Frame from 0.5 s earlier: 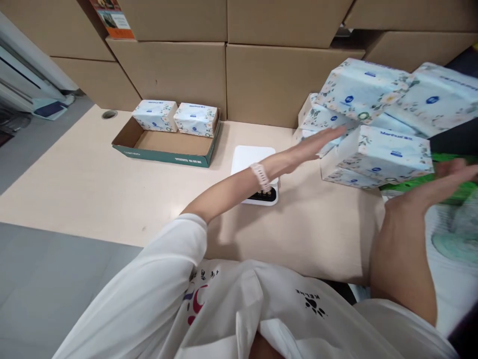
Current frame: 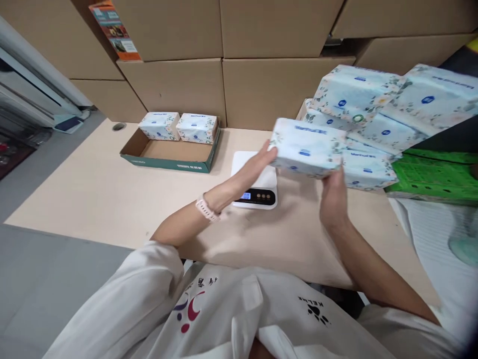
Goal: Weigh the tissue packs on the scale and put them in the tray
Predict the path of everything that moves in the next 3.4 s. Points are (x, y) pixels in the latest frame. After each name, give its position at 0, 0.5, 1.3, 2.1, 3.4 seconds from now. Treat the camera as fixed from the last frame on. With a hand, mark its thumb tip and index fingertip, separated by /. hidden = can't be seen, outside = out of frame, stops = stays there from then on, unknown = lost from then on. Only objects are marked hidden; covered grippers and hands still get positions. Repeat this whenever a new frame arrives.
white floral tissue pack: (308, 148) (259, 163) stops
right hand: (338, 170)/(329, 148) (286, 172)/(282, 158) (288, 175)/(286, 174) stops

